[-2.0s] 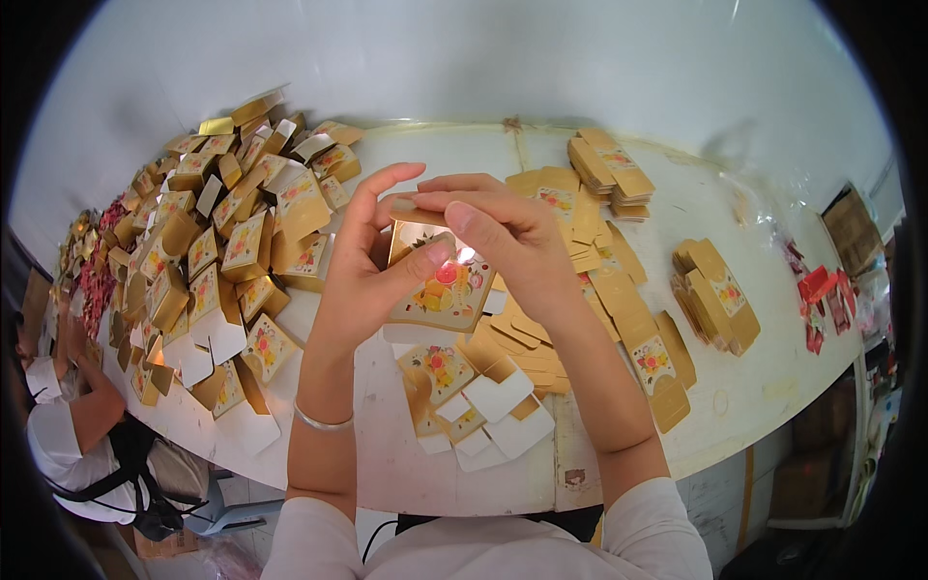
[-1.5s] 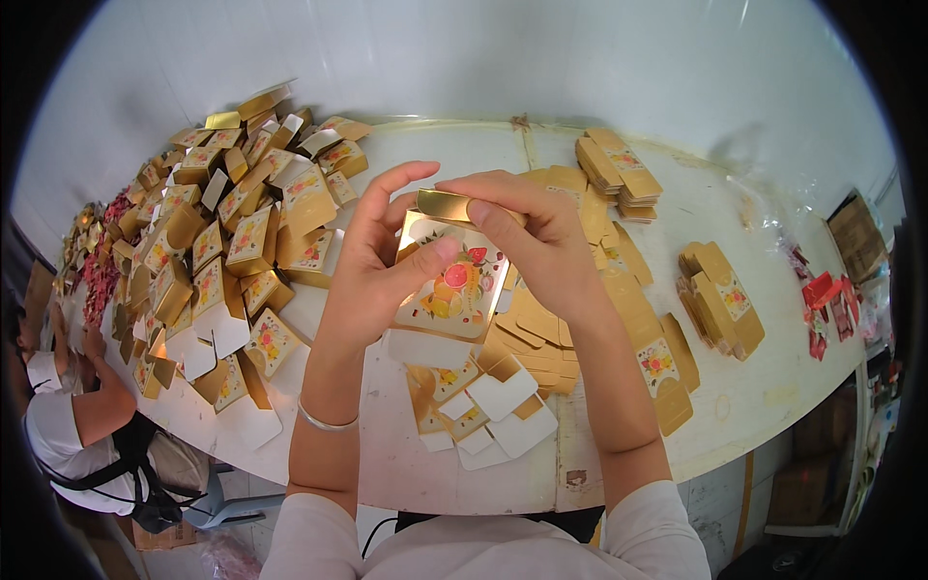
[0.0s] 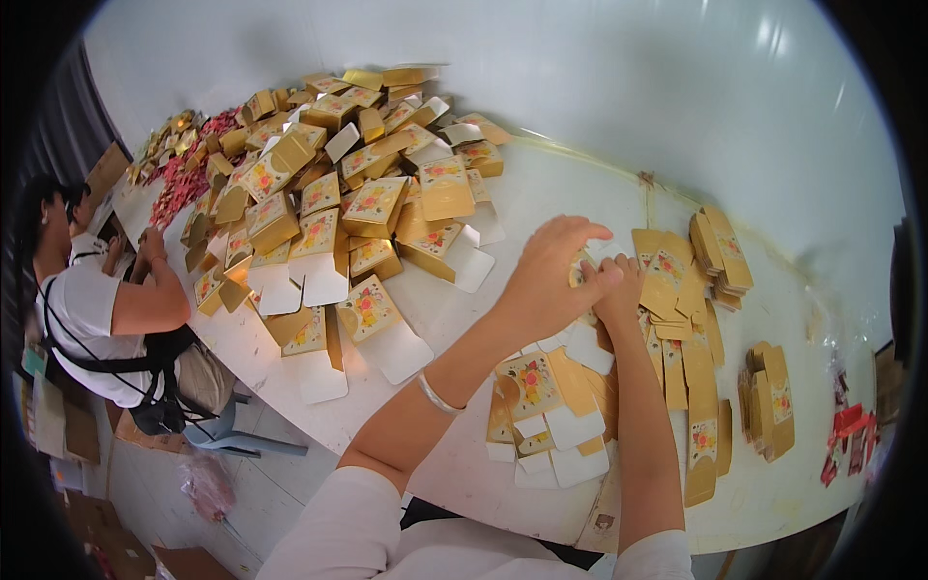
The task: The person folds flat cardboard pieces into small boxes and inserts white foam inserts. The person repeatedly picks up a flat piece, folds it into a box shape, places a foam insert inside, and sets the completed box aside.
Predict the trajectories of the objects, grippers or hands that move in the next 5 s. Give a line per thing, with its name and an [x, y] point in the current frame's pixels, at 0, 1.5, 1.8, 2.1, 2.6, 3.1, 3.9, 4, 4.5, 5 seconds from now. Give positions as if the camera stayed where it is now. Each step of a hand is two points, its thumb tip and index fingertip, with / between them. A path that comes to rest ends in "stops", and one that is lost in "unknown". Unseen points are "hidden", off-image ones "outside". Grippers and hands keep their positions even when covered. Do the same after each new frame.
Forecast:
gold floral cardboard box: [583, 271] [609, 313] [607, 321] [605, 316] hidden hidden hidden hidden hidden hidden
gold floral cardboard box: hidden hidden hidden hidden [596, 276] [560, 267] [629, 321] [638, 321] [606, 321] [629, 303]
left hand: [610, 277]/[600, 233] [619, 291]/[600, 223] [622, 304]/[611, 224] [617, 292]/[611, 224] [340, 113]/[313, 75] [581, 255]/[569, 204] [647, 317]/[621, 202] [646, 315]/[627, 215] [624, 310]/[623, 264] [630, 311]/[609, 216]
right hand: [585, 265]/[603, 273] [672, 275]/[637, 243] [639, 276]/[626, 252] [637, 279]/[619, 250] [650, 250]/[647, 251] [574, 249]/[595, 261] [717, 253]/[702, 225] [697, 246]/[658, 223] [649, 280]/[648, 251] [664, 265]/[651, 249]

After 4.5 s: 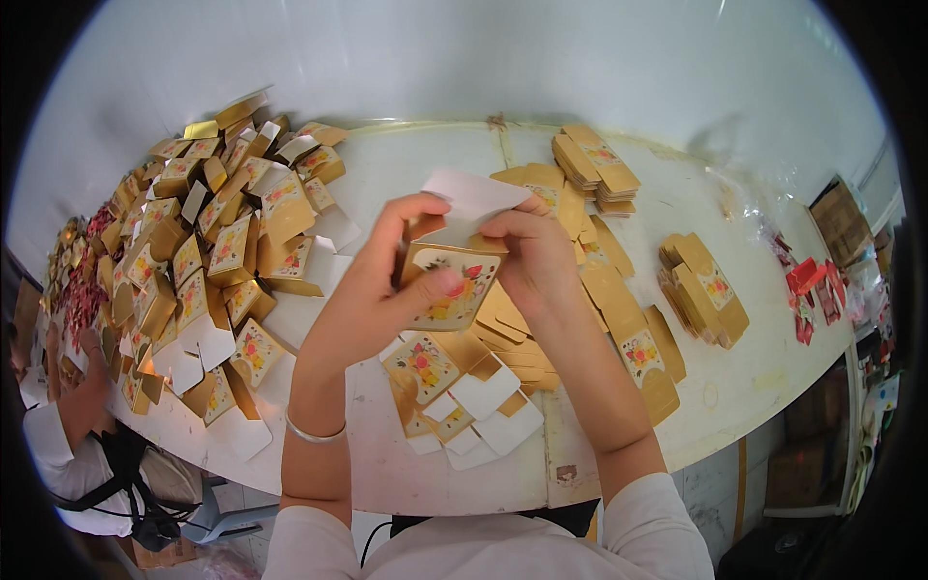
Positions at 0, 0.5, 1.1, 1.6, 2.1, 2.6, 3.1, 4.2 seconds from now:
gold floral cardboard box: [451, 283] [453, 258] [442, 271] [139, 159] [130, 186] [130, 186] [130, 186] hidden
gold floral cardboard box: hidden hidden hidden [429, 236] [439, 242] [449, 219] [473, 273] [460, 267]
left hand: [459, 266]/[444, 219] [465, 264]/[401, 178] [448, 250]/[418, 174] [173, 181]/[137, 147] [446, 262]/[405, 236] [448, 237]/[423, 215] [470, 280]/[468, 230] [450, 244]/[404, 173]
right hand: [492, 222]/[480, 193] [479, 202]/[462, 191] [461, 222]/[444, 209] [546, 158]/[525, 162] [462, 245]/[472, 232] [461, 198]/[478, 199] [484, 201]/[507, 227] [483, 191]/[450, 189]

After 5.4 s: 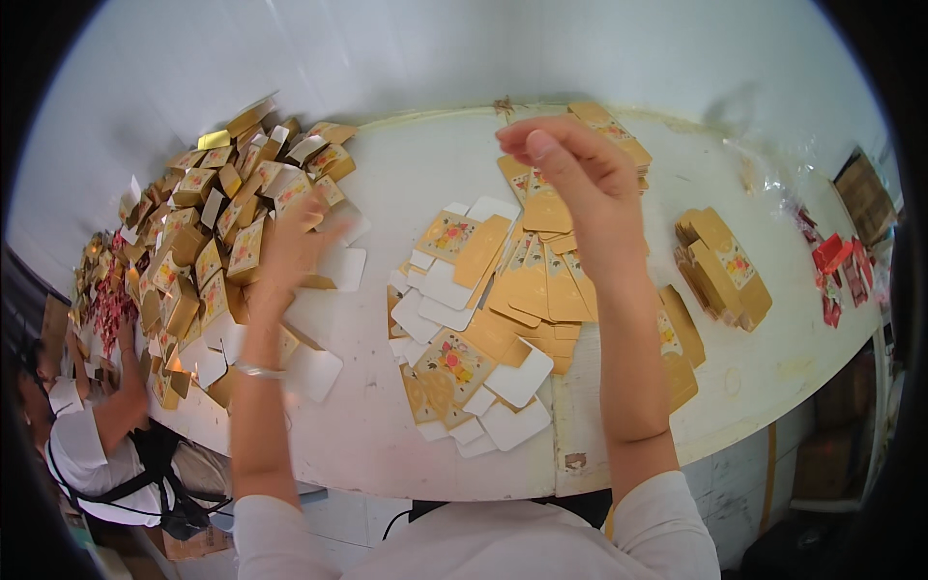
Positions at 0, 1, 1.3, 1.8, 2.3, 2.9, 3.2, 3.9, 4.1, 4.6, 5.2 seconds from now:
gold floral cardboard box: [450, 235] [494, 219] [472, 286] [482, 260] [456, 258] [448, 260] [384, 256] [137, 211] stops
gold floral cardboard box: hidden [449, 251] [449, 251] [449, 251] [449, 251] [449, 251] [449, 251] [456, 245] [450, 229] [466, 244] [467, 267]
left hand: [340, 221]/[314, 200] [519, 261]/[502, 208] [510, 297]/[510, 206] [466, 258]/[436, 190] [448, 250]/[392, 151] [423, 225]/[400, 170] [330, 239]/[296, 207] [470, 265]/[421, 236] [458, 248]/[421, 222] [487, 277]/[471, 225] [466, 269]/[393, 172]
right hand: [534, 142]/[514, 141] [509, 171]/[521, 191] [520, 202]/[518, 228] [501, 181]/[476, 155] [476, 201]/[440, 188] [462, 219]/[419, 200] [542, 140]/[522, 129] [488, 194]/[489, 187] [482, 197]/[483, 188] [456, 198]/[482, 218] [505, 155]/[468, 142]

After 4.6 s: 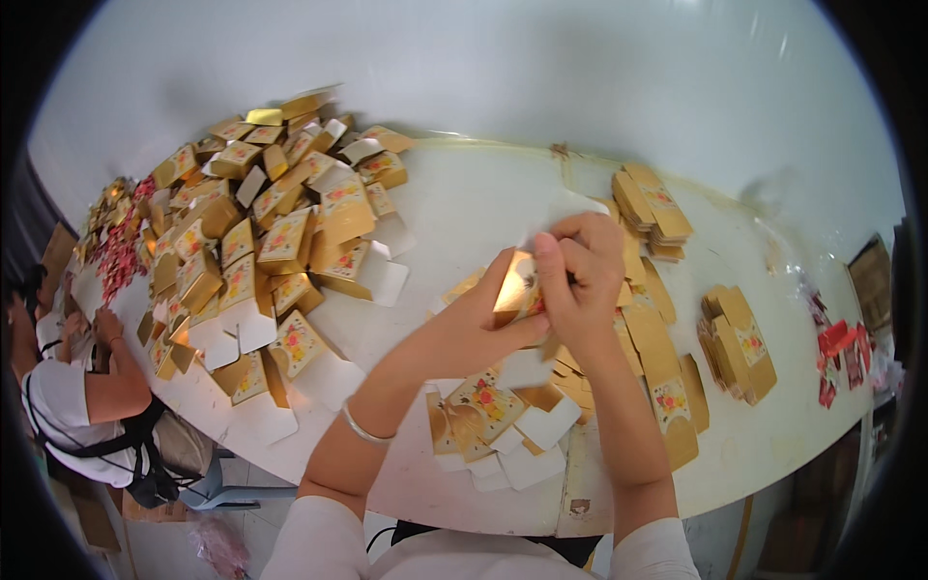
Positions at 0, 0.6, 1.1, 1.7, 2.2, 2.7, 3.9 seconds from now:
gold floral cardboard box: [525, 287] [531, 313] [518, 307] [508, 305] [513, 313] [511, 309] [419, 258]
left hand: [548, 326]/[537, 272] [541, 318]/[491, 208] [524, 312]/[511, 248] [519, 296]/[479, 190] [527, 316]/[502, 207] [528, 305]/[513, 250] [402, 279]/[328, 193]
right hand: [535, 244]/[554, 269] [600, 219]/[560, 194] [556, 258]/[545, 214] [558, 259]/[536, 235] [545, 258]/[523, 234] [542, 263]/[517, 249] [583, 329]/[520, 279]

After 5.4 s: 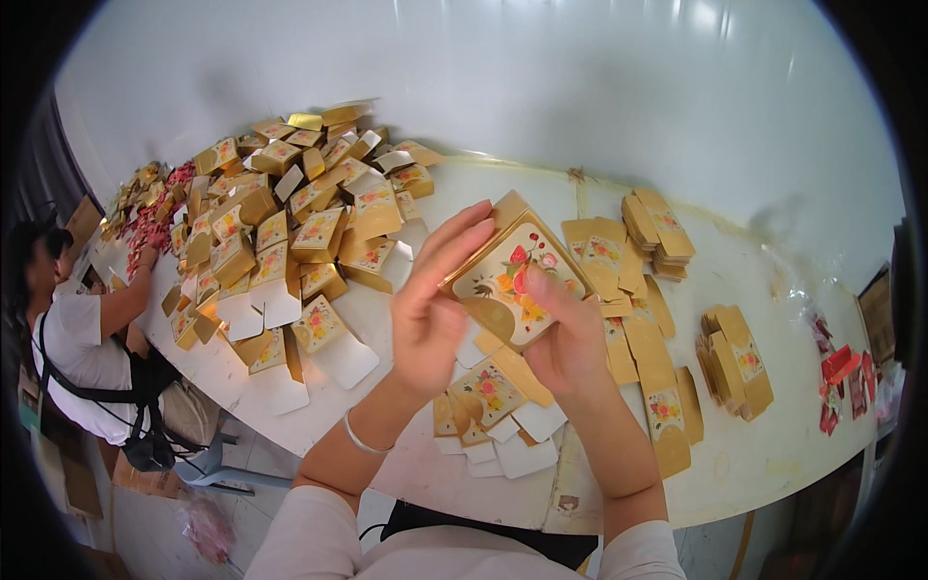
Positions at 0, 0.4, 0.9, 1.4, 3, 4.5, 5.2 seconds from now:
gold floral cardboard box: [518, 280] [230, 92] hidden hidden hidden hidden hidden
gold floral cardboard box: hidden [496, 299] [497, 298] [514, 257] [518, 267] hidden hidden
gold floral cardboard box: [484, 396] [484, 396] [484, 396] [484, 396] [484, 396] [500, 375] [519, 271]
left hand: [476, 281]/[488, 225] [242, 133]/[225, 97] [501, 337]/[478, 280] [475, 252]/[486, 257] [513, 270]/[486, 219] [483, 387]/[467, 319] [513, 328]/[524, 294]
right hand: [536, 271]/[510, 235] [547, 235]/[539, 231] [509, 285]/[525, 294] [515, 251]/[540, 258] [545, 229]/[524, 218] [493, 357]/[517, 324] [518, 247]/[546, 223]

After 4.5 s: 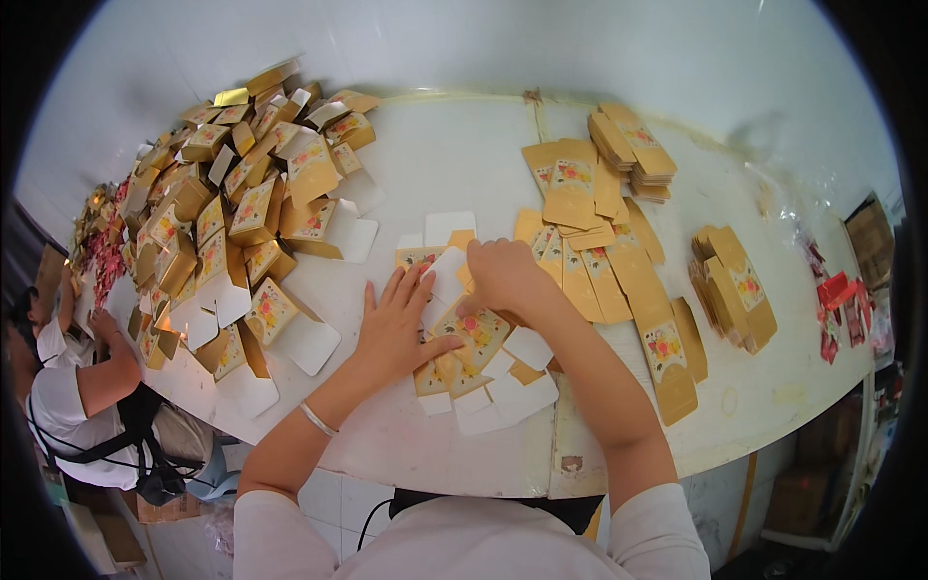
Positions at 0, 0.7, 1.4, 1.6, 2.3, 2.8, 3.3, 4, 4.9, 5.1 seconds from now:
gold floral cardboard box: [473, 335] [465, 219] [416, 255] [492, 246] [497, 238] [428, 224] [396, 230] hidden hidden hidden
gold floral cardboard box: [464, 376] [464, 376] [464, 376] [464, 376] [464, 376] [464, 376] [464, 376] [464, 376] [439, 312] [456, 288]
left hand: [459, 346]/[427, 273] [476, 282]/[485, 238] [369, 236]/[351, 177] [384, 211]/[323, 139] [398, 218]/[374, 154] [445, 236]/[412, 151] [433, 215]/[420, 175] [329, 172]/[286, 96] [440, 297]/[410, 257] [440, 267]/[418, 225]
right hand: [464, 311]/[485, 269] [467, 185]/[497, 151] [528, 162]/[540, 128] [501, 127]/[412, 150] [506, 190]/[459, 173] [481, 185]/[452, 166] [467, 201]/[438, 185] [568, 135]/[542, 144] [431, 259]/[441, 256] [441, 237]/[460, 249]

